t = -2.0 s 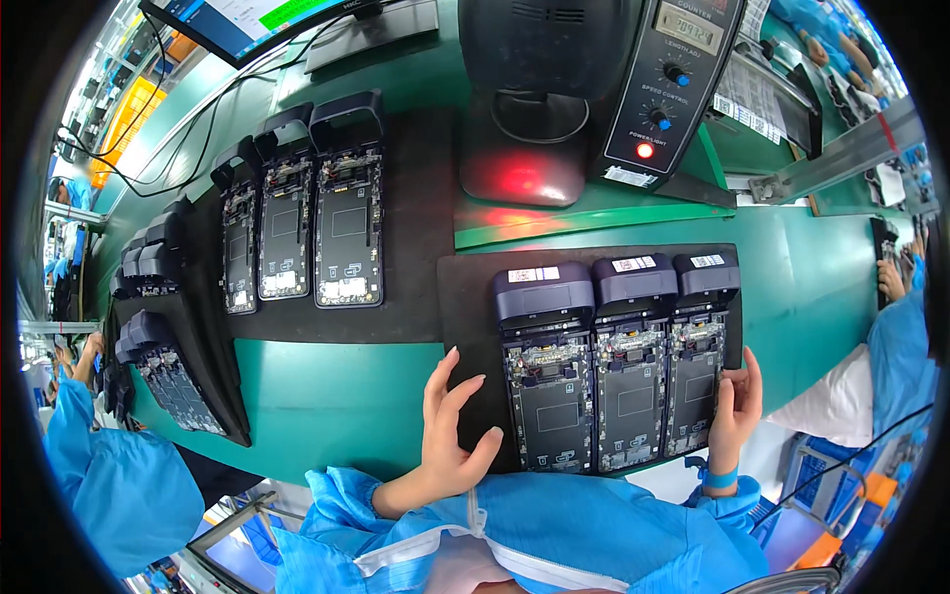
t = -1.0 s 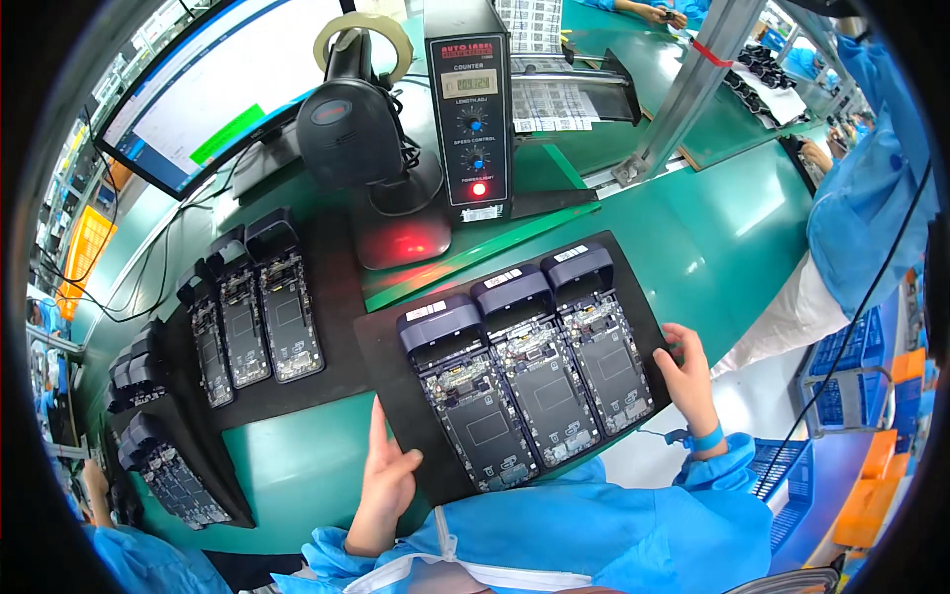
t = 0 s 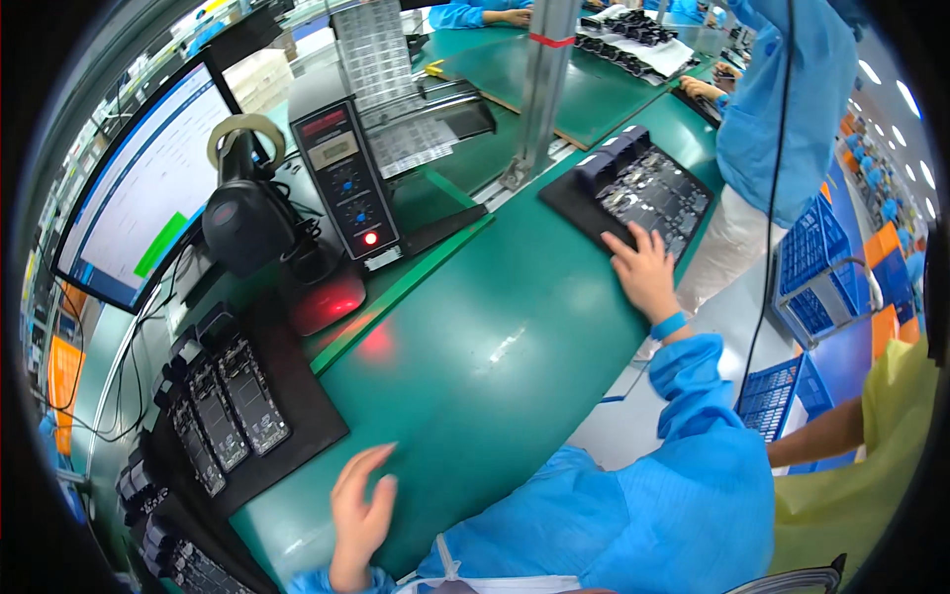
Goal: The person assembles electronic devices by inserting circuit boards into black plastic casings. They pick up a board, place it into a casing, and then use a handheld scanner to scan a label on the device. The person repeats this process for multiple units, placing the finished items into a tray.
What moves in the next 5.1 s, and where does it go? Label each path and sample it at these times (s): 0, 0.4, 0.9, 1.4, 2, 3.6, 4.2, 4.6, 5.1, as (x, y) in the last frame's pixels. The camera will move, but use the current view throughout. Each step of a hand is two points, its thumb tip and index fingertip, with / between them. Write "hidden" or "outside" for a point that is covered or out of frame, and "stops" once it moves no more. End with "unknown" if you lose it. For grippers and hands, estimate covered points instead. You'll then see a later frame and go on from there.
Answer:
black foam tray mat: (626, 205) (654, 158) (650, 151) (650, 151) (650, 151) (650, 151) (650, 151) hidden hidden
black foam tray mat: (249, 408) (249, 408) (249, 408) (263, 408) (345, 454) (439, 394) stops
dark device casing with circuit board: (623, 200) (653, 158) (647, 154) (647, 154) (647, 154) (647, 154) (647, 154) hidden hidden
dark device casing with circuit board: (649, 189) (662, 147) (657, 143) (657, 143) (657, 143) (657, 143) (657, 143) hidden hidden
dark device casing with circuit board: (668, 174) (670, 137) (666, 136) (666, 136) (666, 136) (666, 136) (666, 136) hidden hidden
dark device casing with circuit board: (190, 438) (190, 438) (190, 438) (198, 436) (273, 478) (406, 397) (408, 404) (335, 385) (263, 329)
dark device casing with circuit board: (217, 413) (217, 413) (217, 413) (224, 401) (312, 440) (450, 350) stops
dark device casing with circuit board: (248, 386) (248, 386) (248, 386) (258, 378) (361, 419) (490, 325) stops
white barcode label: hidden hidden hidden hidden hidden hidden hidden (329, 230) (395, 256)
left hand: (390, 480)/(387, 451) (323, 559)/(312, 548) (228, 511)/(229, 509) (233, 498)/(233, 513) (322, 551)/(283, 537) (424, 464)/(374, 431) (422, 424)/(409, 401) (353, 396)/(343, 366) (267, 321)/(268, 307)
right hand: (619, 262)/(610, 237) (660, 189)/(652, 170) (348, 355)/(346, 359) (334, 379)/(316, 348) (484, 416)/(448, 372) (535, 282)/(520, 255) (454, 134)/(456, 149) (349, 236)/(343, 241) (378, 225)/(400, 244)

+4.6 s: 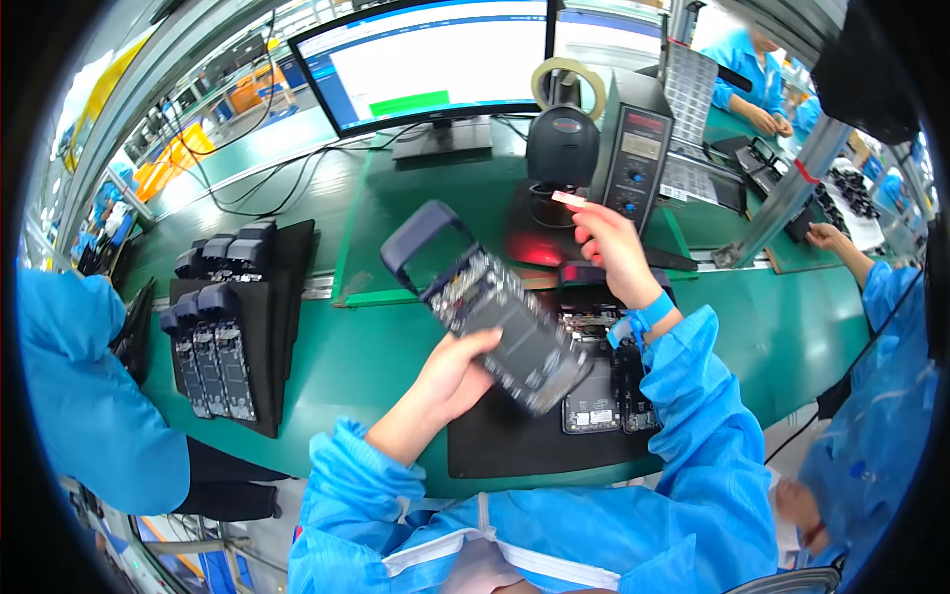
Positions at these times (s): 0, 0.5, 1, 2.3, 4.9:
dark device casing with circuit board: (490, 315) (462, 231) (491, 333) (469, 323) (426, 353)
white barcode label: (568, 199) (621, 261) (532, 347) (463, 285) (381, 286)
left hand: (500, 334)/(507, 306) (473, 228)/(479, 218) (484, 370)/(487, 337) (484, 349)/(478, 327) (442, 382)/(434, 352)
right hand: (581, 216)/(572, 215) (624, 229)/(629, 255) (512, 383)/(532, 337) unknown

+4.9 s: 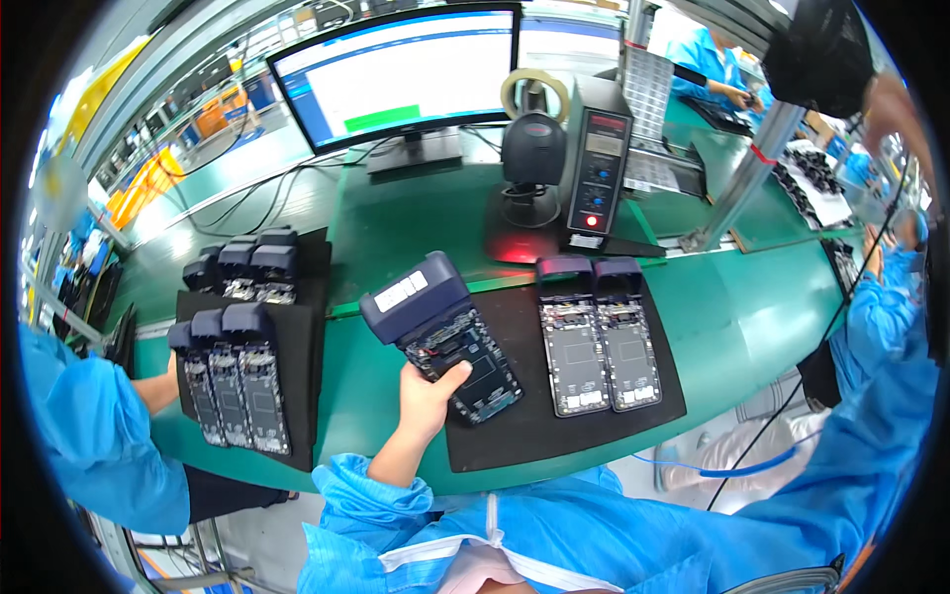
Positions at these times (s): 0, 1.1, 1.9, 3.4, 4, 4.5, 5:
dark device casing with circuit board: (445, 345) (488, 345) (460, 355) (488, 349) (491, 352) (498, 366) (498, 366)
white barcode label: (401, 291) (501, 333) hidden (499, 346) (501, 347) (495, 282) (479, 289)
left hand: (464, 366)/(452, 343) (488, 375)/(483, 351) (488, 375)/(482, 355) (489, 381)/(483, 358) (490, 382)/(483, 359) (506, 383)/(452, 332) (585, 374)/(551, 312)
right hand: (820, 110)/(808, 116) (761, 202)/(759, 205) (476, 380)/(458, 311) (649, 181)/(643, 191) (651, 179)/(644, 192) (649, 182)/(644, 190) (642, 182)/(636, 191)

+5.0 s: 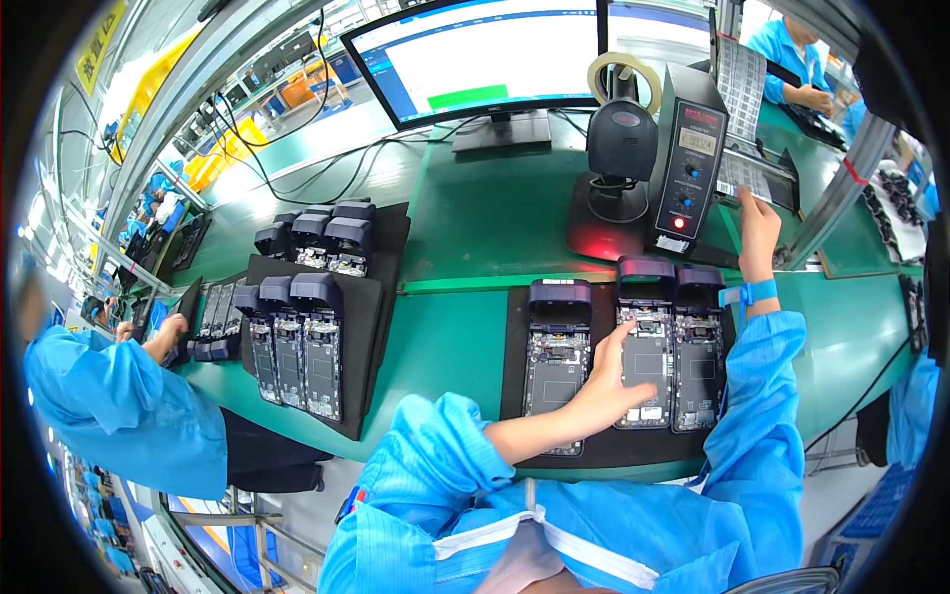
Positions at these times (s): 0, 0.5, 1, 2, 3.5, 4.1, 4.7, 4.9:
dark device casing with circuit board: (644, 349) (639, 353) (532, 215) (636, 329) (636, 362) (624, 389) stops
dark device casing with circuit board: (698, 356) (698, 356) (698, 356) hidden (701, 344) (702, 344) (705, 345) (641, 349)
white barcode label: hidden (728, 185) (696, 218) (652, 344) (630, 282) stops
white barcode label: hidden hidden hidden hidden (711, 300) (703, 367) (723, 383) (718, 349)
left hand: (650, 392)/(628, 319) (634, 372)/(638, 345) (536, 222)/(548, 214) (639, 342)/(634, 287) (617, 423)/(601, 349) (625, 463)/(659, 419) (628, 463)/(659, 415) (626, 437)/(641, 393)
right hand: (742, 188)/(736, 197) (746, 185)/(737, 198) (709, 190)/(703, 212) (649, 358)/(689, 313) (698, 351)/(724, 308) (679, 410)/(708, 368) (686, 417)/(721, 381) (653, 451)/(682, 409)

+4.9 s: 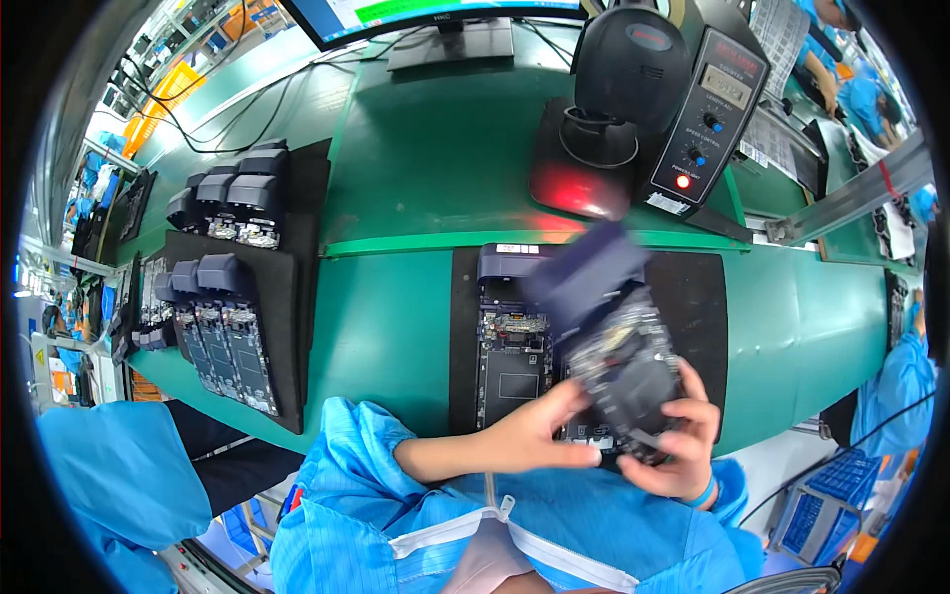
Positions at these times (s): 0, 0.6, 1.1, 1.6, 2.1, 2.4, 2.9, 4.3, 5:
black foam tray mat: (588, 359) (588, 359) (588, 359) (588, 359) (588, 359) (588, 359) (588, 359) (833, 330) hidden
dark device casing with circuit board: (514, 349) (514, 349) (514, 349) (514, 349) (514, 349) (514, 349) (514, 349) (842, 280) hidden
dark device casing with circuit board: (582, 408) (582, 408) (582, 408) (582, 408) (582, 408) (582, 408) (582, 408) (865, 345) hidden
dark device casing with circuit board: (616, 345) (469, 172) (436, 298) (483, 445) (500, 424) (580, 385) (677, 351) (857, 379) hidden
white barcode label: (707, 344) (691, 201) (670, 365) (558, 503) (513, 439) (517, 254) (668, 242) hidden hidden
left hand: (592, 450)/(612, 391) (481, 167)/(498, 158) (493, 317)/(477, 271) (518, 387)/(509, 337) (520, 407)/(507, 351) (542, 447)/(548, 347) (488, 401)/(472, 341) (809, 274)/(809, 252) (267, 391)/(246, 377)
right hand: (621, 464)/(662, 435) (703, 171)/(699, 204) (632, 403)/(671, 340) (523, 532)/(562, 479) (591, 489)/(614, 383) (611, 410)/(622, 352) (677, 349)/(710, 315) (844, 405)/(850, 398) (861, 272)/(868, 271)

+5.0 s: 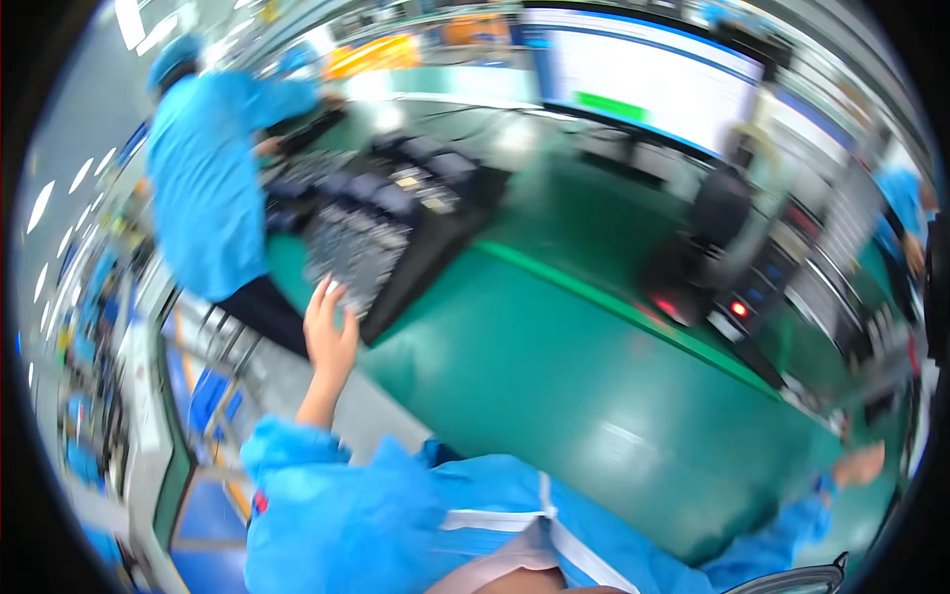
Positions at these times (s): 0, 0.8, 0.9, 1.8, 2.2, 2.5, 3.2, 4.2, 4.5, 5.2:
black foam tray mat: (371, 255) (373, 271) (369, 273) (376, 281) (590, 415) (600, 409) stops
dark device casing with circuit board: (327, 235) (308, 245) (303, 248) (308, 258) (523, 415) (550, 417) (558, 368) (507, 354) (519, 343) (566, 236)
dark device casing with circuit board: (349, 242) (337, 256) (333, 260) (364, 273) (588, 429) (612, 407) stops
dark device casing with circuit board: (376, 252) (375, 271) (370, 275) (432, 286) (660, 437) (679, 431) (659, 428) (664, 415) stops
white barcode label: hidden hidden hidden hidden hidden hidden hidden (787, 294) (758, 292) (719, 304)
left hand: (350, 311)/(342, 291) (304, 238)/(298, 239) (299, 240)/(295, 243) (267, 236)/(270, 238) (457, 404)/(448, 396) (482, 414)/(477, 383) (528, 468)/(580, 453) (503, 374)/(540, 350) (513, 358)/(540, 347) (584, 255)/(596, 245)
right hand: (872, 443)/(880, 443) (384, 332)/(397, 322) (374, 334)/(387, 327) (470, 342)/(469, 321) (690, 485)/(695, 456) (706, 479)/(730, 451) (584, 493)/(651, 450) (797, 296)/(784, 304) (779, 290)/(765, 306) (732, 279)/(727, 292)

